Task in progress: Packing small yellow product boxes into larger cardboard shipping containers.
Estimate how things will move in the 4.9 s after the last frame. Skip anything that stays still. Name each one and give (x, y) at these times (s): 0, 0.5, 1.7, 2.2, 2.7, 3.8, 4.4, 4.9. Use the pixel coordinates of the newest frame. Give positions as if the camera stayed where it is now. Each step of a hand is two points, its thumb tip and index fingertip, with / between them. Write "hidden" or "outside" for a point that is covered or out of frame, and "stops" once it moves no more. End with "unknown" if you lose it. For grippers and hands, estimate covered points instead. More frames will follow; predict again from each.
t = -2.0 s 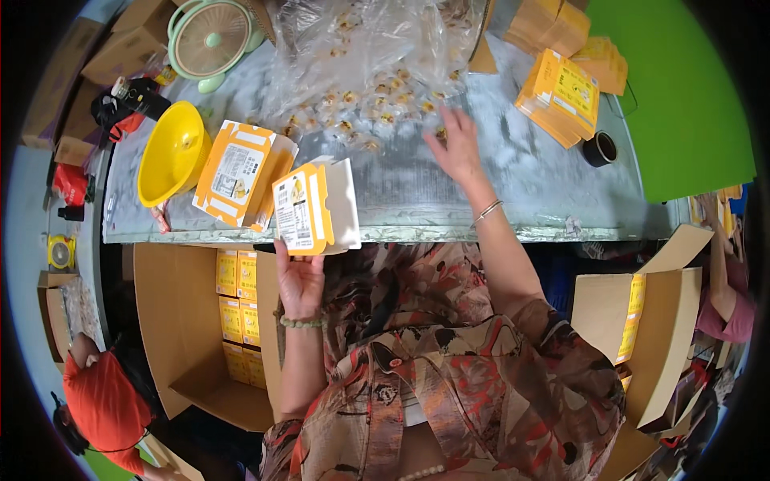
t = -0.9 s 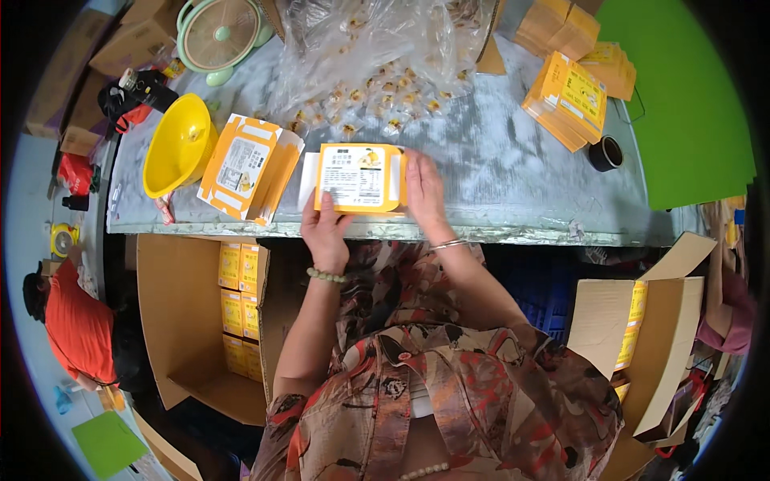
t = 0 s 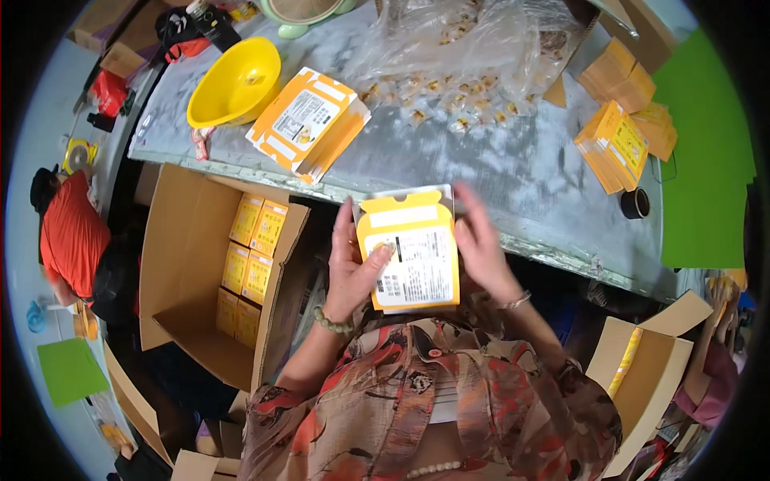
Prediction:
yellow product box: (409, 253) (407, 271) (432, 212) (244, 258) (248, 224) (244, 217) stops
yellow product box: (302, 119) (302, 119) (302, 119) (302, 119) (302, 119) (309, 120) (322, 130) (396, 284)
left hand: (388, 247)/(358, 200) (366, 253)/(359, 225) (346, 237)/(383, 246) (218, 269)/(230, 254) (254, 239)/(255, 241) (328, 165)/(310, 138) (316, 189)/(296, 158) (397, 274)/(386, 234)
right hand: (466, 215)/(467, 179) (448, 251)/(444, 220) (512, 208)/(535, 141) (256, 252)/(218, 210) (389, 194)/(374, 180) (323, 100)/(328, 79) (360, 103)/(362, 88) (441, 274)/(423, 264)

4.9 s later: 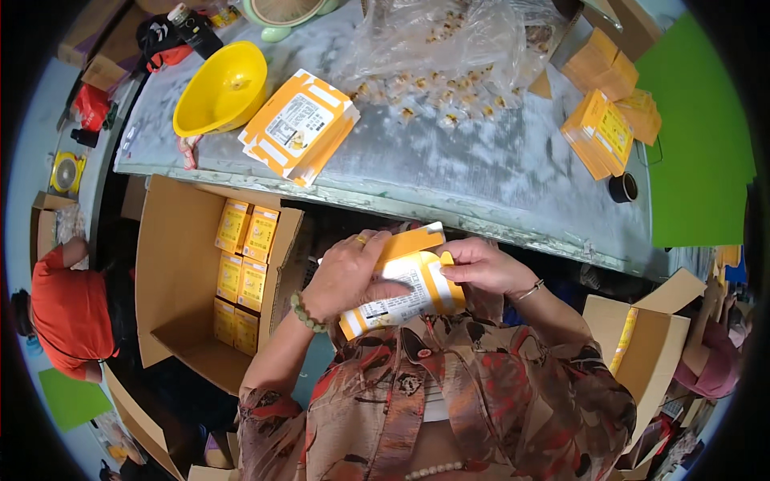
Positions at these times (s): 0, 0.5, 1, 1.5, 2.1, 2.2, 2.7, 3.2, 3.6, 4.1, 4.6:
yellow product box: (399, 283) (405, 258) (399, 272) (369, 243) (378, 173) (382, 172) (398, 167) (420, 163) (374, 175) (398, 164) (416, 158)
bunch of wrapped candies: hidden hidden hidden (458, 103) (481, 168) (481, 168) (476, 171) hidden hidden hidden hidden
bunch of wrapped candies: hidden hidden hidden hidden hidden hidden hidden hidden (499, 110) (485, 158) hidden
left hand: (398, 273)/(385, 235) (381, 248)/(355, 211) (361, 244)/(365, 230) (330, 243)/(334, 227) (340, 186)/(344, 181) (344, 183)/(348, 179) (362, 175)/(363, 170) (382, 176)/(380, 169) (331, 201)/(345, 191) (365, 181)/(366, 174) (386, 180)/(385, 170)
right hand: (441, 270)/(423, 261) (437, 229)/(440, 197) (423, 249)/(414, 228) (438, 120)/(442, 103) (513, 162)/(520, 144) (519, 163)/(524, 149) (496, 149)/(502, 132) (469, 161)/(469, 147) (495, 125)/(504, 105) (498, 161)/(497, 142) (495, 159)/(480, 138)

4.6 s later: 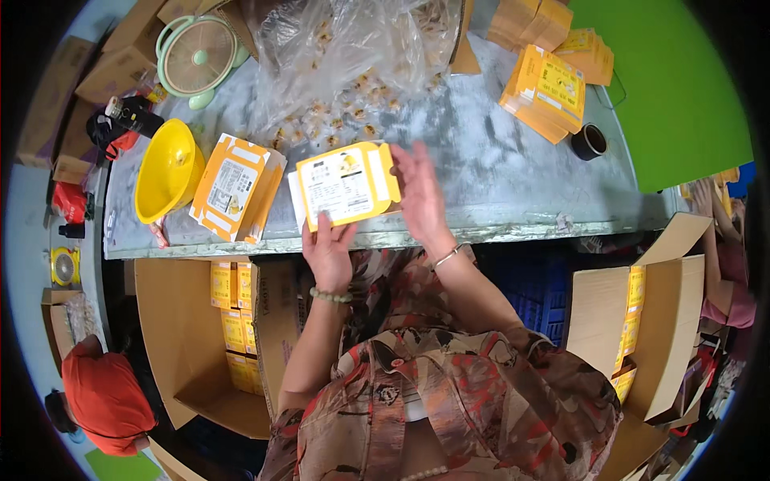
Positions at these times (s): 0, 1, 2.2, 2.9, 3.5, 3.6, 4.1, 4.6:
yellow product box: (344, 186) (298, 221) (345, 185) (363, 182) (357, 298) (360, 302) (366, 315) (362, 238)
left hand: (321, 217)/(321, 205) (276, 257)/(284, 243) (325, 216)/(325, 204) (322, 256)/(315, 235) (323, 295)/(325, 279) (321, 292)/(332, 282) (350, 329)/(349, 305) (294, 291)/(339, 287)
right hand: (418, 164)/(406, 143) (419, 160)/(414, 144) (394, 152)/(388, 137) (380, 162)/(361, 110) (386, 272)/(373, 247) (387, 273)/(375, 256) (397, 312)/(381, 295) (354, 242)/(353, 128)

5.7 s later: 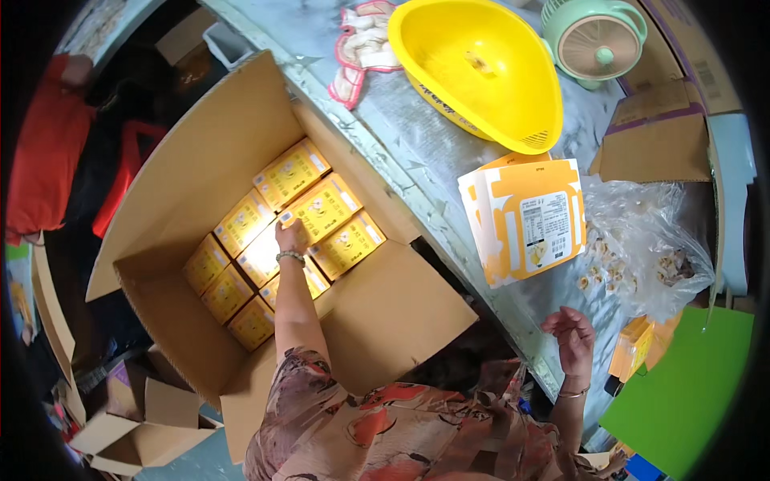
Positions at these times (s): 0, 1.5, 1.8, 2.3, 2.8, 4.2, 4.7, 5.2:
yellow product box: (535, 219) (571, 249) (536, 375) (517, 418) (528, 406) (557, 336) (544, 328) (554, 316)
left hand: (297, 219)/(286, 216) (533, 283)/(555, 243) (541, 353)/(549, 337) (507, 417)/(516, 389) (520, 381)/(522, 361) (532, 337)/(533, 305) (515, 331)/(513, 302) (532, 320)/(526, 297)
right hand: (573, 330)/(565, 309) (596, 240)/(607, 224) (567, 358)/(577, 344) (542, 404)/(532, 404) (553, 390)/(551, 371) (569, 329)/(581, 314) (589, 324)/(592, 312) (584, 329)/(576, 304)

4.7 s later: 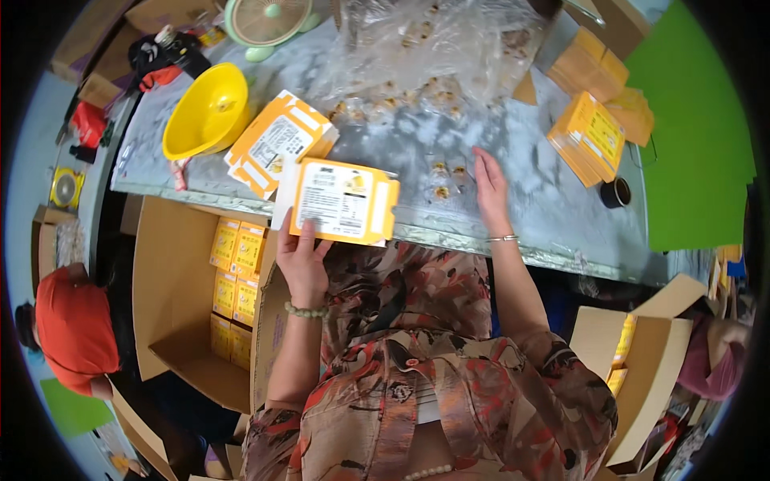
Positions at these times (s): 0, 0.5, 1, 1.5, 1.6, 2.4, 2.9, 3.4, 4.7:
yellow product box: (340, 202) (382, 186) (358, 186) (361, 188) (362, 186) (407, 161) (369, 175) (384, 183) (373, 190)
bunch of wrapped candies: hidden hidden (452, 105) (461, 162) (463, 165) hidden hidden hidden hidden
bunch of wrapped candies: hidden hidden hidden hidden hidden hidden (454, 170) (457, 197) hidden
left hand: (312, 222)/(301, 205) (357, 205)/(351, 193) (324, 222)/(336, 209) (329, 214)/(334, 204) (328, 212)/(333, 202) (379, 184)/(379, 176) (338, 199)/(339, 190) (353, 199)/(349, 188) (336, 216)/(344, 206)
right hand: (477, 162)/(476, 149) (439, 169)/(425, 158) (443, 115)/(451, 94) (458, 179)/(460, 150) (472, 188)/(474, 159) (471, 157)/(457, 146) (460, 171)/(459, 159) (470, 189)/(469, 170) (469, 182)/(467, 168)

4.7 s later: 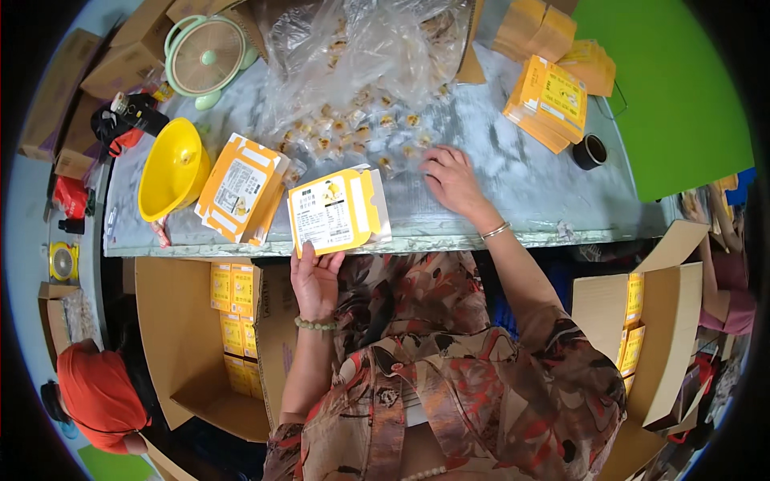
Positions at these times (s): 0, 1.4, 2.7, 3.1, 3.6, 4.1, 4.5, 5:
yellow product box: (333, 212) (387, 186) (374, 313) (375, 294) (257, 313) (257, 310) (290, 288) (246, 291)
left hand: (304, 245)/(310, 233) (362, 212)/(357, 197) (348, 314)/(350, 305) (313, 305)/(309, 278) (209, 328)/(221, 291) (257, 330)/(249, 330) (291, 308)/(284, 308) (221, 256)/(203, 248)
right hand: (430, 179)/(425, 166) (430, 182)/(435, 157) (391, 298)/(378, 287) (388, 289)/(382, 251) (257, 337)/(188, 281) (334, 237)/(323, 215) (343, 240)/(339, 221) (258, 143)/(256, 135)

